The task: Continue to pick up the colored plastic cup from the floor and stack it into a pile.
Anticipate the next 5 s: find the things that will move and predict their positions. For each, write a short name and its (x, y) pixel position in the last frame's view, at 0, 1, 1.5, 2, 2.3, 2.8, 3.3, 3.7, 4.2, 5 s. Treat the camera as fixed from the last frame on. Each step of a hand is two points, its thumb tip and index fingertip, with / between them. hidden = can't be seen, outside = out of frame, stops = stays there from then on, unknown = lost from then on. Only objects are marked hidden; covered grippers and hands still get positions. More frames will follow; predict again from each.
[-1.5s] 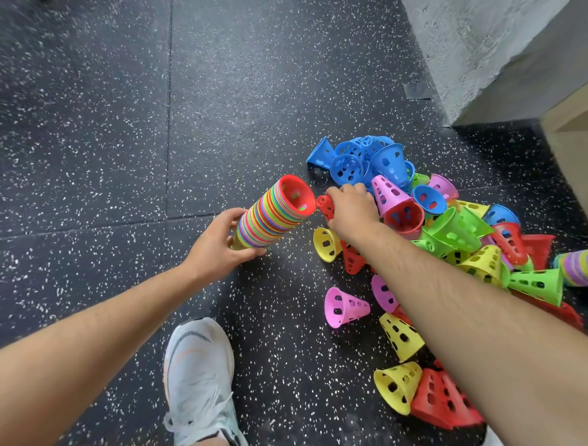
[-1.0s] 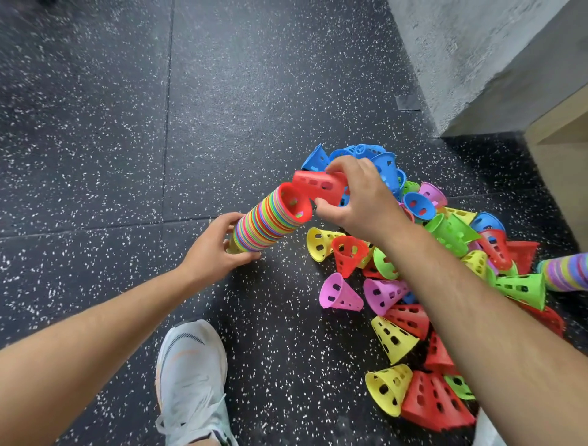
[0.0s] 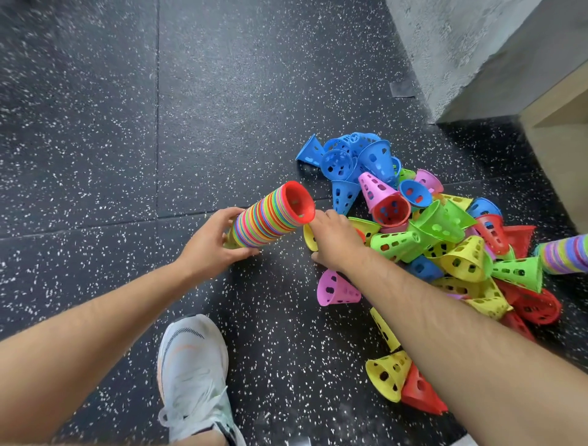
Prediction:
tall multicolored cup stack with yellow tip: (269, 217) (279, 236) (278, 241) (270, 224) (264, 217) (263, 215) (263, 214) (259, 210) (256, 205) (260, 208)
yellow plastic cup: (311, 237) (313, 237) (314, 244) (301, 214) (284, 197) hidden hidden hidden hidden hidden
pink plastic cup: (336, 290) (336, 290) (331, 298) (348, 231) (307, 193) (286, 199) (286, 193) (268, 186) hidden hidden
red plastic cup: (343, 245) (343, 245) (343, 245) (343, 245) (343, 245) (343, 245) (324, 214) (280, 157) (275, 173) (283, 181)
blue plastic cup: (311, 152) (311, 152) (311, 152) (311, 152) (311, 152) (311, 152) (311, 152) (311, 152) (306, 149) (316, 131)
left hand: (257, 252)/(249, 213) (255, 263)/(254, 221) (256, 268)/(254, 225) (255, 258)/(250, 217) (254, 252)/(247, 214) (250, 253)/(241, 217) (251, 252)/(243, 216) (251, 249)/(238, 213) stops
right hand: (312, 255)/(309, 221) (309, 276)/(336, 243) (324, 303)/(333, 272) (359, 247)/(363, 240) (324, 214)/(330, 203) (318, 246)/(321, 210) (336, 219)/(333, 217) (306, 185)/(306, 176) (302, 163)/(301, 131) (315, 148)/(328, 144)

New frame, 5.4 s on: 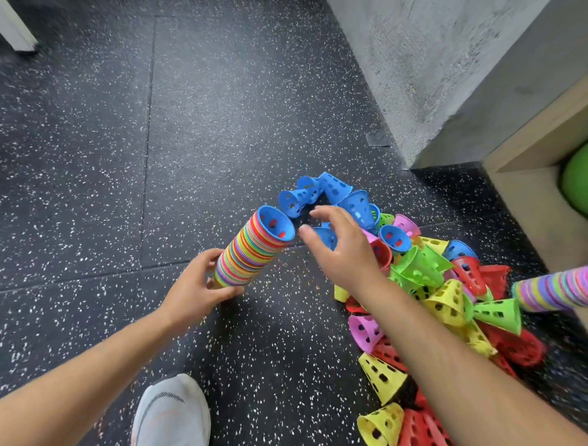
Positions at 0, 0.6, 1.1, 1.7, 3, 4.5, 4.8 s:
tall multicolored cup stack with yellow tip: (253, 248) (243, 219) (239, 214) (227, 224) (241, 272) (266, 245) (260, 229)
blue plastic cup: (275, 224) (262, 197) (257, 194) (247, 200) hidden hidden hidden
blue plastic cup: (293, 202) (284, 182) (285, 197) (273, 251) (261, 242) hidden hidden
blue plastic cup: hidden hidden hidden hidden (304, 259) (293, 225) (283, 207)
blue plastic cup: (334, 188) (334, 188) (334, 188) (334, 188) (334, 188) (320, 194) (319, 195)
left hand: (241, 291)/(232, 258) (238, 266)/(226, 236) (235, 262)/(224, 232) (223, 272)/(210, 241) (235, 317)/(223, 282) (252, 287)/(243, 254) (250, 273)/(240, 243)
right hand: (303, 230)/(311, 217) (274, 201)/(290, 165) (280, 215)/(290, 186) (282, 260)/(275, 236) (290, 260)/(304, 224) (316, 189)/(322, 174) (329, 193)/(325, 189)

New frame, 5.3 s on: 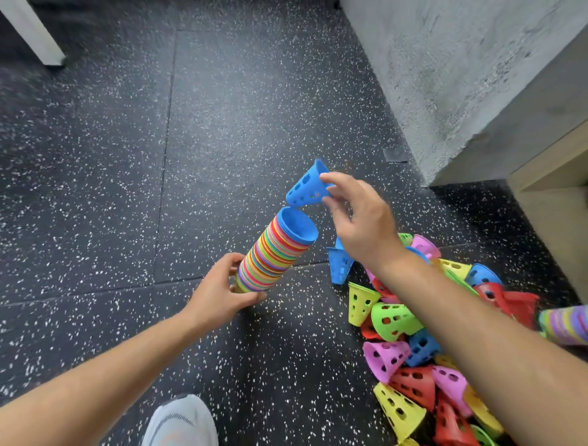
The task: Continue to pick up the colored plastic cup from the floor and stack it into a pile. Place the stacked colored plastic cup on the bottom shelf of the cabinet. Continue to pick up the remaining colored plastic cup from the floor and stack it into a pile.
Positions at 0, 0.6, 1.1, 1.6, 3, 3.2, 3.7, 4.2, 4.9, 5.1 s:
tall multicolored cup stack with yellow tip: (276, 250) (292, 277) (447, 241) outside outside stops
blue plastic cup: (310, 186) (312, 243) hidden hidden hidden hidden hidden hidden hidden hidden
short cup stack with yellow base: hidden hidden hidden hidden hidden hidden (526, 411) (494, 402) (488, 385) (457, 377)
left hand: (263, 295)/(252, 264) (278, 325)/(266, 288) (423, 308)/(390, 257) outside outside outside (524, 405)/(509, 369) (479, 421)/(478, 377) (506, 423)/(485, 353) (473, 404)/(456, 350)
right hand: (330, 202)/(326, 179) (330, 277)/(316, 250) (523, 269)/(521, 177) outside outside outside (516, 432)/(529, 391) (489, 418)/(502, 384) (528, 373)/(516, 368) (493, 373)/(484, 334)

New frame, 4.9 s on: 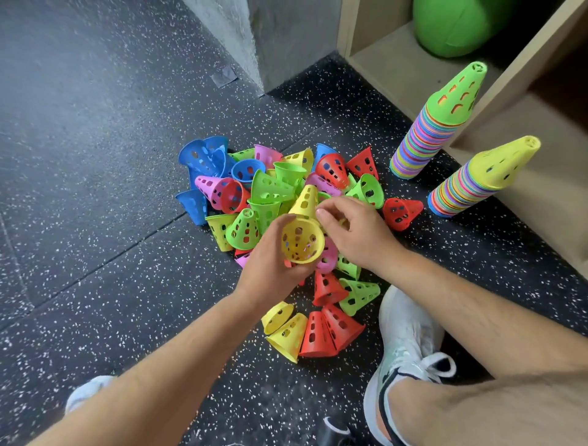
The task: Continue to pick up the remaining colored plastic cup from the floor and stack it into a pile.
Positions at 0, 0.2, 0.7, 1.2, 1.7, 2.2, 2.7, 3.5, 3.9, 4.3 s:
short cup stack with yellow base: (302, 240) (276, 247) (266, 259) (270, 244) (239, 254) (232, 258) (222, 293) (200, 344) (219, 324) (226, 339)
yellow plastic cup: (306, 201) (305, 208) (298, 219) (271, 210) (239, 248) (236, 253) hidden hidden hidden hidden
green plastic cup: (270, 188) (270, 188) (270, 188) (267, 185) (264, 183) (249, 186) (221, 273) (201, 334) (217, 318) hidden
yellow plastic cup: (277, 316) (277, 316) (277, 316) (277, 316) (277, 316) (277, 316) (277, 316) (230, 319) (228, 318) (225, 340)
left hand: (321, 261)/(295, 216) (297, 261)/(267, 227) (287, 269)/(255, 243) (293, 252)/(261, 219) (264, 264)/(221, 232) (253, 268)/(215, 239) (246, 292)/(198, 263) (218, 349)/(183, 329) (241, 334)/(200, 299) (241, 353)/(209, 319)
right hand: (320, 214)/(317, 215) (315, 228)/(298, 201) (319, 214)/(289, 205) (280, 189)/(272, 181) (268, 198)/(247, 177) (260, 190)/(254, 188) (239, 282)/(236, 280) (247, 340)/(233, 298) (234, 339)/(224, 285) (283, 359)/(274, 351)

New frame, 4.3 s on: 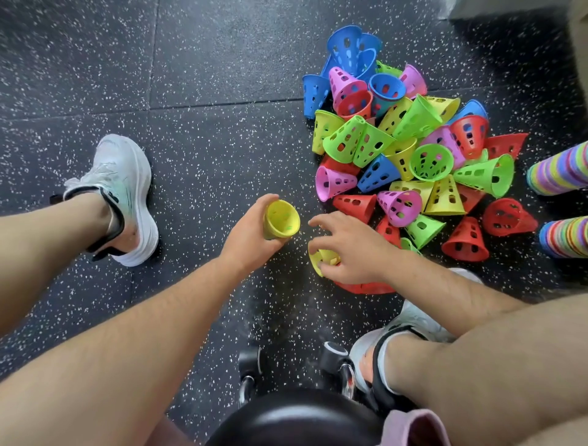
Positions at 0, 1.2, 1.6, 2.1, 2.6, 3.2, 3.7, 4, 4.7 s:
short cup stack with yellow base: (280, 221) (299, 203) (294, 202) (310, 201) (313, 202) (309, 218) (296, 229) (307, 221) (351, 225)
yellow plastic cup: (323, 261) (300, 201) (295, 202) hidden hidden hidden hidden hidden hidden
pink plastic cup: (333, 183) (328, 183) (320, 172) (311, 198) (312, 200) hidden hidden hidden hidden
red plastic cup: (356, 206) (356, 206) (356, 206) (355, 203) (352, 184) (313, 215) (299, 225) (311, 217) hidden
red plastic cup: (352, 287) (352, 287) (352, 287) (352, 287) (352, 287) (352, 287) (331, 249) (357, 205) (359, 223)
left hand: (285, 239)/(277, 196) (306, 223)/(291, 178) (302, 221)/(285, 179) (321, 218)/(307, 187) (321, 221)/(309, 188) (318, 238)/(310, 204) (300, 249)/(295, 215) (311, 242)/(309, 207) (353, 248)/(350, 202)
right hand: (319, 263)/(314, 254) (343, 197)/(325, 181) (335, 184)/(340, 178) (352, 211)/(360, 181) (349, 204)/(365, 168) (321, 242)/(339, 208) (333, 269)/(339, 250) (349, 223)/(363, 181) (363, 244)/(369, 199)

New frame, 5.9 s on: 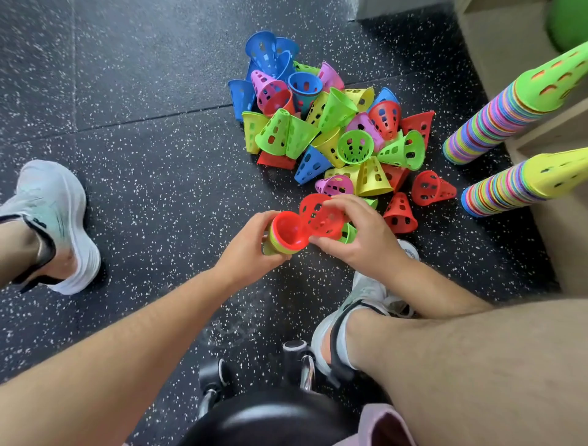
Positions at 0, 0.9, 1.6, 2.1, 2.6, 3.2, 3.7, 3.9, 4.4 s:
short cup stack with yellow base: (286, 235) (295, 235) (292, 234) (283, 234) (280, 232) (289, 224) (262, 209) (253, 198) (279, 146)
red plastic cup: (321, 216) (300, 230) (291, 231) hidden hidden hidden hidden hidden hidden
green plastic cup: (347, 234) (347, 241) (315, 213) (287, 228) (284, 227) hidden hidden hidden hidden
red plastic cup: (322, 221) (322, 221) (318, 220) (316, 219) (325, 215) (293, 219) (266, 205) (257, 194) hidden
pink plastic cup: (335, 187) (335, 187) (335, 187) (335, 187) (335, 187) (335, 187) (282, 181) (275, 146) (276, 101)
left hand: (291, 254)/(286, 216) (300, 256)/(291, 217) (301, 253)/(291, 215) (288, 256)/(276, 219) (287, 253)/(276, 217) (295, 245)/(284, 209) (268, 229)/(258, 197) (259, 217)/(248, 185) (282, 168)/(273, 134)
right hand: (312, 240)/(325, 207) (347, 257)/(346, 232) (314, 236)/(334, 225) (317, 249)/(318, 227) (315, 238)/(332, 201) (320, 208)/(334, 176) (287, 196)/(292, 195) (296, 158)/(299, 162) (298, 118)/(296, 112)

